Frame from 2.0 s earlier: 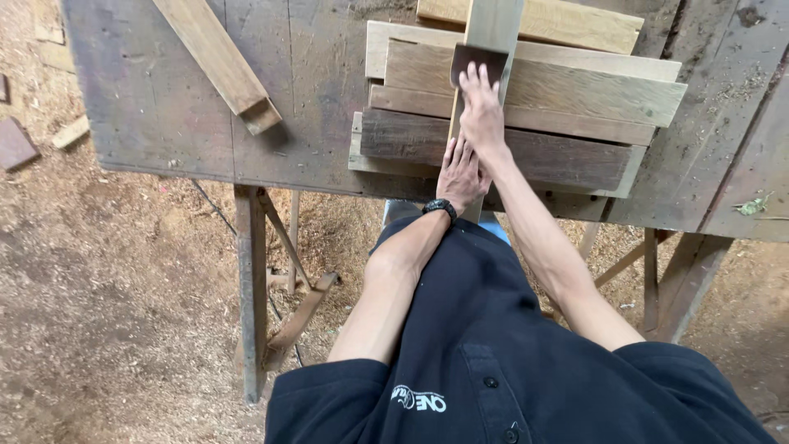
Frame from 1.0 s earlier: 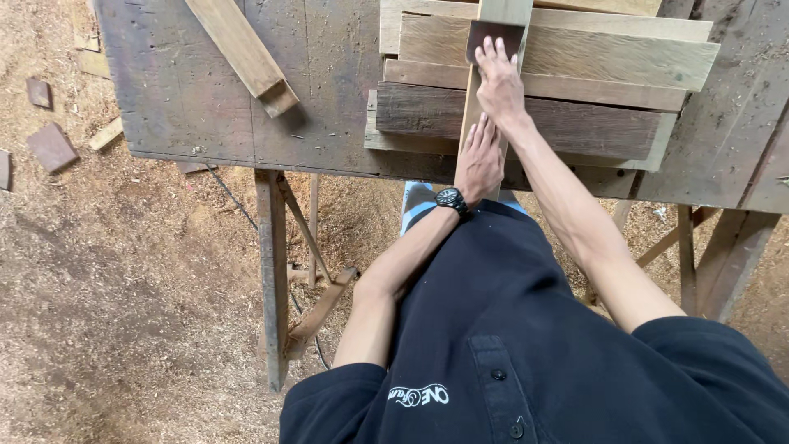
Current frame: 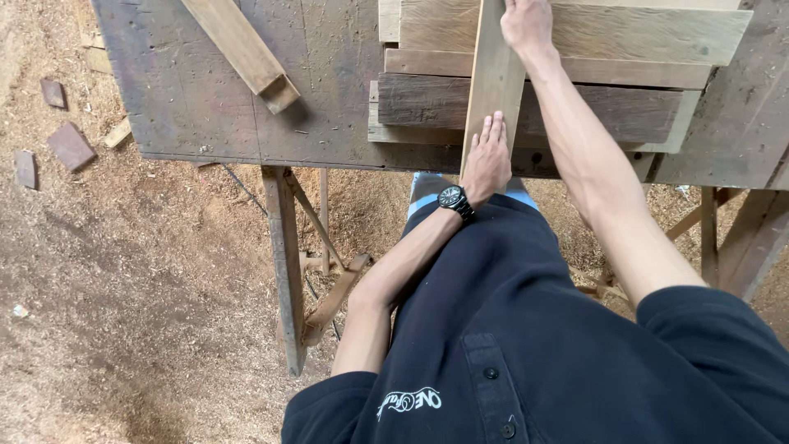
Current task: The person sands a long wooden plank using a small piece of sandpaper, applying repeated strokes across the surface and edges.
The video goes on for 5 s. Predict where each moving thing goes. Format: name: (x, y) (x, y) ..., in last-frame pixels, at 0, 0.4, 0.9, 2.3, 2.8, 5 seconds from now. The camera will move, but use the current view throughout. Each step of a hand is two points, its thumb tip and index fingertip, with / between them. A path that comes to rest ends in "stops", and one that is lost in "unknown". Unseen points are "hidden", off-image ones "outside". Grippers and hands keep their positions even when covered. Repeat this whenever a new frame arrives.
long pale wooden plank: (498, 59) (502, 53) (519, 61) (526, 95) (534, 94) (513, 104)
small dark brown sandpaper: (513, 79) (521, 82) (580, 109) (508, 176) (523, 169) hidden
left hand: (498, 157)/(499, 121) (502, 164)/(503, 125) (486, 180)/(467, 169) (490, 217)/(476, 190) (477, 172)/(493, 184) (475, 181)/(491, 199)
right hand: (512, 4)/outside (510, 108)/(504, 92) (570, 135)/(574, 114) (504, 208)/(495, 185) (499, 194)/(501, 167) unknown

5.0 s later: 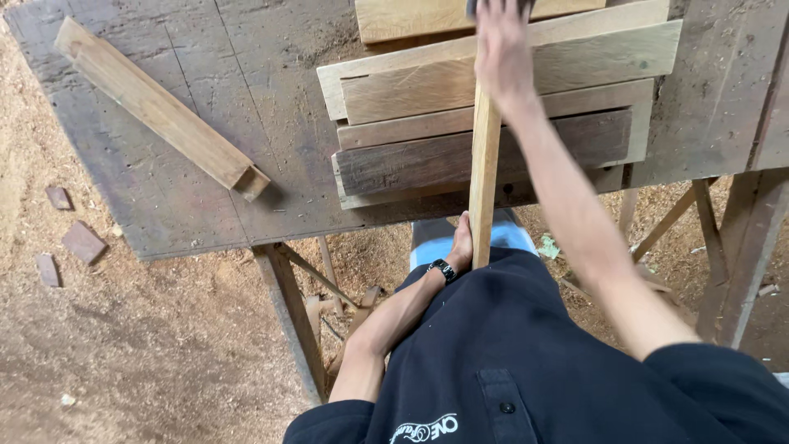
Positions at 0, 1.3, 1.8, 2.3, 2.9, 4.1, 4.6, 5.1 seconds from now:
long pale wooden plank: (487, 126) (493, 112) (495, 111) (502, 110) (503, 120) (489, 108) (488, 107) (480, 111)
small dark brown sandpaper: hidden hidden hidden hidden (532, 12) (494, 111) (490, 155) (487, 64)

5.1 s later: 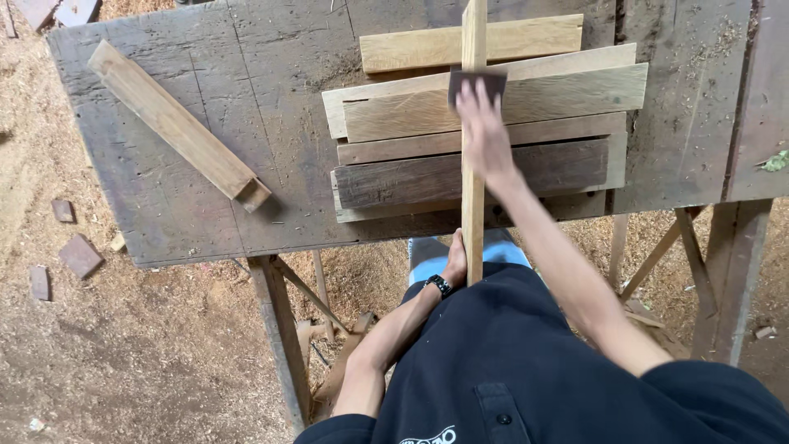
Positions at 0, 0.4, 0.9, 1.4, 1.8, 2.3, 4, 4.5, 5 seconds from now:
long pale wooden plank: (471, 138) (473, 143) (480, 140) (483, 145) (482, 135) (478, 141) (489, 136) (486, 135) (488, 128)
small dark brown sandpaper: (476, 89) (470, 85) (484, 187) (478, 36) (477, 186) (477, 109) (491, 86) (489, 97) (493, 70)
left hand: (458, 226)/(479, 236) (463, 225)/(485, 237) (465, 227)/(487, 233) stops
right hand: (466, 117)/(456, 100) (463, 109)/(452, 91) (475, 207)/(467, 186) (466, 70)/(456, 50) (477, 212)/(462, 188) (483, 141)/(471, 117) (490, 114)/(482, 92) (489, 130)/(482, 109) outside

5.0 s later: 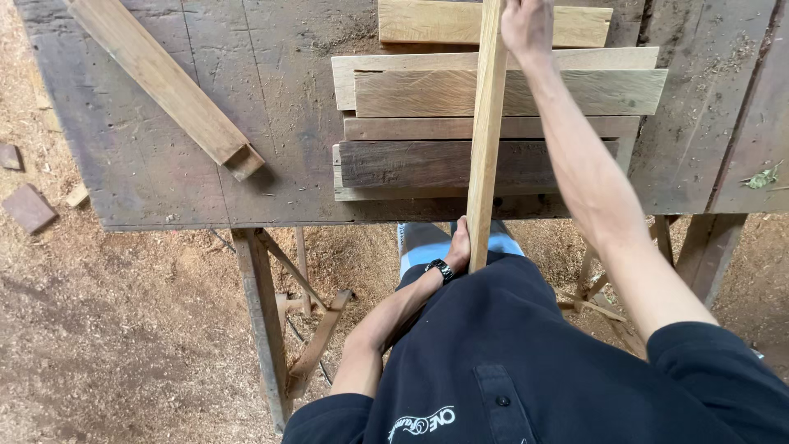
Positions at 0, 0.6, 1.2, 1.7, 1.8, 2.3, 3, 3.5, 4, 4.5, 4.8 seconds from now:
small dark brown sandpaper: (510, 62) (517, 30) (504, 129) (492, 204) (491, 190) (493, 170) (487, 183) (501, 84) (495, 166) (492, 169) (494, 153)
right hand: outside (509, 54)/(498, 29) (500, 156)/(491, 132) (485, 229)/(477, 208) (485, 217)/(478, 195) (484, 200)/(477, 177) (476, 211)/(472, 189) (485, 104)/(481, 87) (489, 193)/(483, 170) (481, 199)/(477, 176) (487, 178)/(480, 155)

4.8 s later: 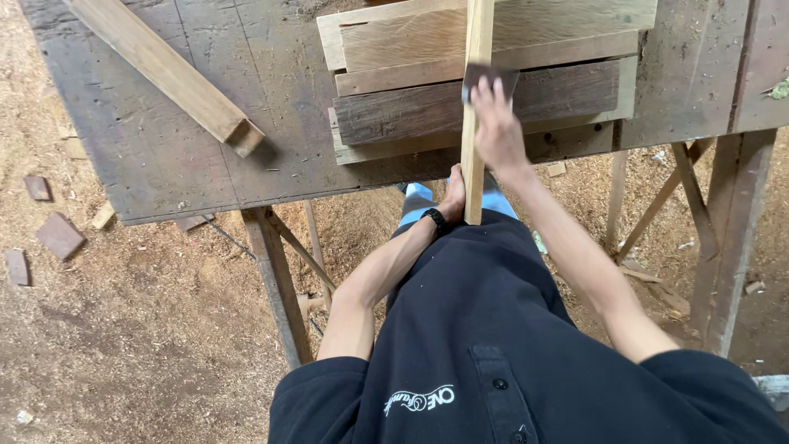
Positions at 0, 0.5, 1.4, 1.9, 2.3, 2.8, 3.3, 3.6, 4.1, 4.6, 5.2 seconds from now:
long pale wooden plank: (476, 64) (481, 69) (477, 73) (465, 62) (476, 52) (465, 21) (522, 15) (449, 84) (441, 141) (449, 130) (444, 116)
small dark brown sandpaper: (489, 85) (485, 116) (483, 130) (526, 168) (492, 118) (534, 103) (596, 80) (571, 138) (484, 163) (482, 159) (508, 148)
left hand: (461, 163)/(481, 174) (461, 161)/(481, 169) (458, 159)/(477, 174) (430, 143)/(443, 158) (428, 124)/(444, 150) (434, 36)/outside unknown
right hand: (486, 114)/(475, 91) (480, 145)/(473, 124) (488, 156)/(483, 132) (540, 138)/(534, 111) (465, 109)/(447, 99) unknown

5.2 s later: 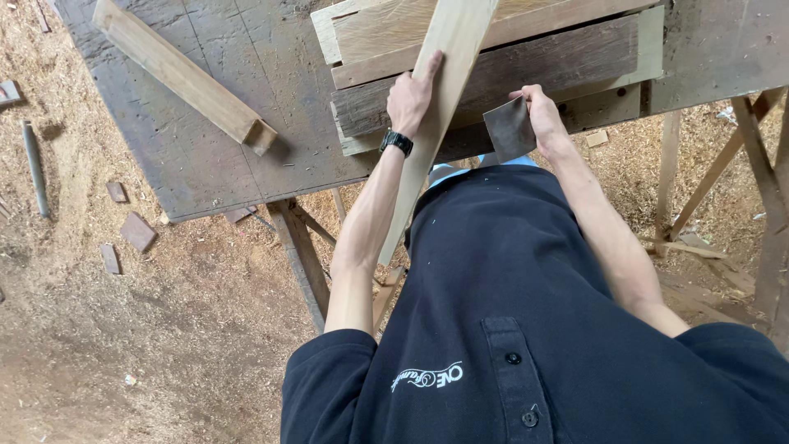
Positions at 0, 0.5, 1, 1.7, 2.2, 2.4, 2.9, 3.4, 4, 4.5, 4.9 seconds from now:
long pale wooden plank: (434, 105) (439, 89) (442, 86) (429, 88) (430, 83) (432, 91) (429, 116) (448, 129) (452, 127) (459, 113) (463, 110)
small dark brown sandpaper: (509, 128) (524, 112) (532, 105) outside (509, 16) (540, 30) (592, 60) outside outside hidden hidden
left hand: (437, 58)/(419, 84) (444, 48)/(416, 71) (444, 42)/(423, 27) (439, 51)/(436, 18) (460, 64)/(433, 18) (464, 74)/(437, 20) (461, 80)/(440, 31) (469, 83)/(464, 51) (472, 86)/(470, 60) (476, 94)/(472, 38) (485, 88)/(481, 37)
right hand: (532, 88)/(512, 96) (537, 101)/(538, 99) (541, 96)/(541, 91) (490, 1)/outside (506, 18)/outside (541, 30)/(544, 4) (586, 75)/(589, 50) (505, 32)/(504, 7) outside/(471, 7) outside unknown

